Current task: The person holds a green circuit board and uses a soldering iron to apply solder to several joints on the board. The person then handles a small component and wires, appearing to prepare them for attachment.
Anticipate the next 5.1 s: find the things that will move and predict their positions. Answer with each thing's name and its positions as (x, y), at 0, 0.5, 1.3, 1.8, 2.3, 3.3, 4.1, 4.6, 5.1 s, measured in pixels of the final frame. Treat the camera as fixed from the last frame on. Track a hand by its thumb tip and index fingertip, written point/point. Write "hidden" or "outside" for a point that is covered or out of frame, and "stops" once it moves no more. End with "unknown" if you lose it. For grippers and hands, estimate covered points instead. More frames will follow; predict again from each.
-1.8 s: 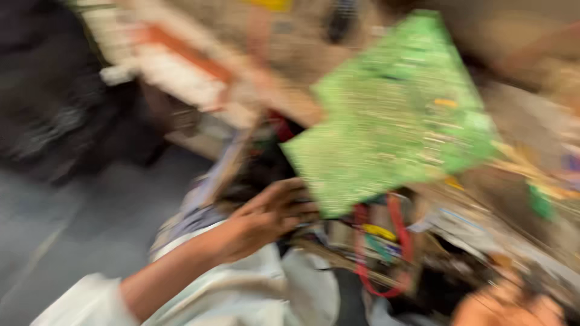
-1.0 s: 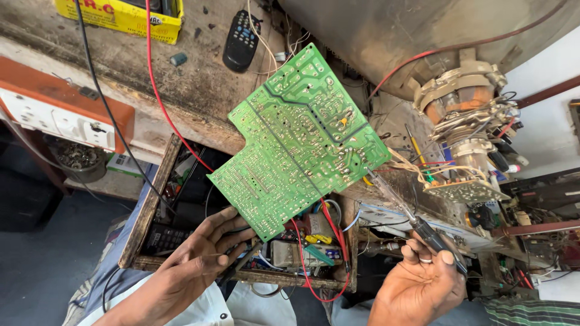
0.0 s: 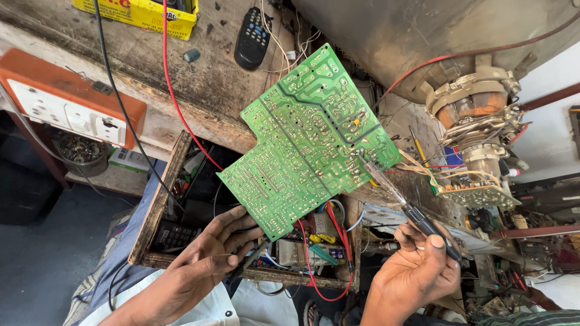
black-handled soldering iron: (410, 209) (408, 209) (405, 210) (404, 215) (407, 214) (408, 222) (389, 211) (393, 210) (389, 216)
right hand: (439, 237)/(426, 227) (436, 237)/(424, 225) (434, 237)/(423, 226) (429, 245)/(424, 235) (434, 246)/(428, 239) (436, 255)/(434, 243) (406, 243)/(414, 229) (413, 243)/(415, 228) (404, 246)/(416, 233)

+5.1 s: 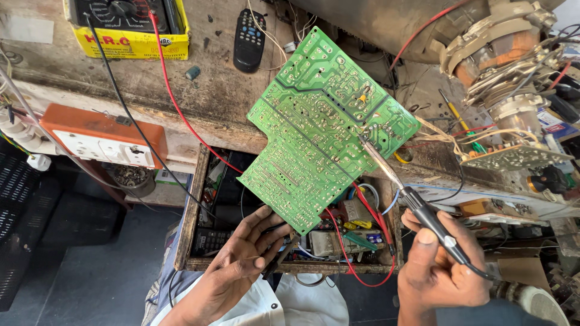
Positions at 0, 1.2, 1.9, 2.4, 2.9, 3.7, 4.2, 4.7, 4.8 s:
black-handled soldering iron: (411, 197) (402, 200) (401, 200) (411, 203) (425, 206) (413, 186) stops
right hand: (431, 226)/(444, 210) (417, 233)/(430, 220) (414, 233)/(429, 220) (427, 239)/(446, 223) (454, 241)/(456, 224) (438, 213)/(445, 198) stops

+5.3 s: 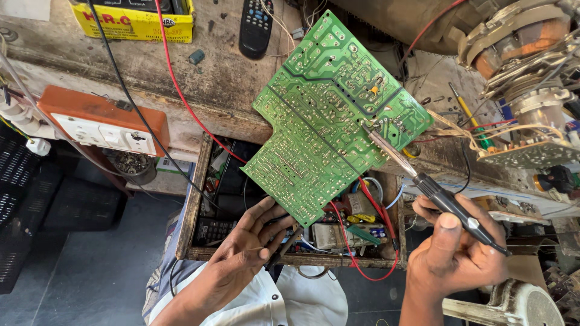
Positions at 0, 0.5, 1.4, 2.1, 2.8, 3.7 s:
large green circuit board: (330, 117) (332, 116) (333, 117) (336, 120) (343, 119) (334, 118)
black-handled soldering iron: (424, 183) (422, 183) (423, 184) (477, 206) (509, 218) (565, 227)
left hand: (265, 253)/(276, 198) (266, 251)/(276, 199) (266, 252)/(277, 198) (257, 256)/(275, 200) (261, 244)/(275, 194) (261, 240)/(264, 192)
right hand: (450, 211)/(452, 195) (451, 211)/(457, 198) (449, 212)/(455, 198) (515, 240)/(506, 225) (537, 251)/(525, 238) outside/(578, 248)

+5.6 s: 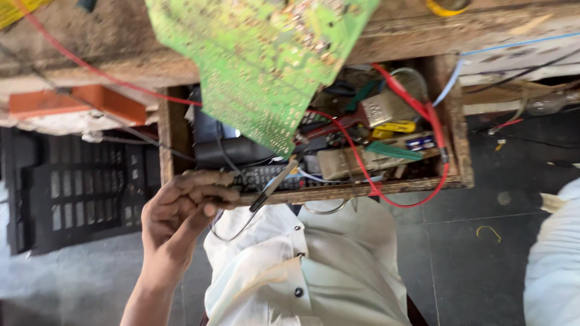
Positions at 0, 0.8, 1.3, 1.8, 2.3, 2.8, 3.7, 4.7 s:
white ribbon cable with narrow green board: (313, 176) (313, 176) (308, 172) (440, 147) (453, 150) (408, 150) (366, 168) (402, 149)
metal tweezers with dark grip: (275, 183) (246, 169) (240, 169) stops
left hand: (214, 206)/(217, 177) (228, 185)/(230, 182) (231, 189)/(228, 178) (315, 202)/(318, 184) (375, 174)/(387, 148) (361, 159)/(377, 145) (279, 214)/(278, 205) (383, 192)/(384, 182)

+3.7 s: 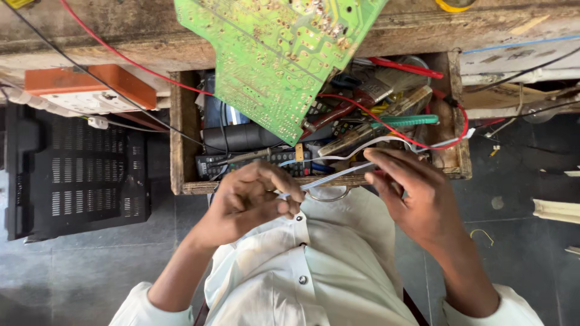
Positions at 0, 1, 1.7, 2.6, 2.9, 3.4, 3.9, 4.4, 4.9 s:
white ribbon cable with narrow green board: (362, 163) (396, 145) (380, 149) (387, 153) (391, 151) (400, 158) (392, 145) (374, 154) (373, 151)
short thin white wire: hidden hidden hidden hidden hidden (435, 217) (397, 182) hidden hidden
left hand: (279, 206)/(279, 197) (379, 185)/(380, 176) (395, 213)/(409, 199) (382, 183)/(392, 179) (382, 180)/(391, 175) (380, 166)/(381, 150) (383, 194)/(386, 187) (367, 208)/(369, 202) (366, 213)/(354, 204)
right hand: (369, 176)/(368, 153) (393, 169)/(395, 160) (414, 212)/(420, 206) (389, 204)/(408, 185) (389, 215)/(417, 208) (478, 212)/(510, 195) (427, 188)/(437, 177) (398, 199)/(393, 185) (387, 217)/(385, 190)

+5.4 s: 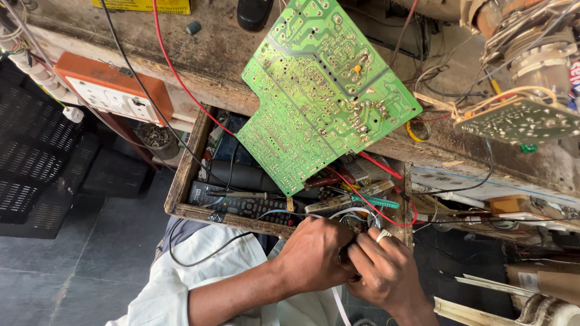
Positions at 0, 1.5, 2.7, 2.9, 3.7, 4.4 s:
white ribbon cable with narrow green board: (362, 211) (375, 215) (368, 209) stops
short thin white wire: hidden (373, 241) (380, 252) (376, 251) (372, 245) (378, 242)
left hand: (349, 266)/(338, 253) (365, 249)/(365, 237) (372, 264)/(365, 255) (375, 265)/(362, 253) (362, 250)/(347, 246) (369, 253)/(358, 247)
right hand: (354, 269)/(354, 249) (390, 240)/(391, 235) (403, 246)/(401, 244) (402, 243)/(401, 242) (387, 238)/(394, 239) (389, 235)/(396, 234)

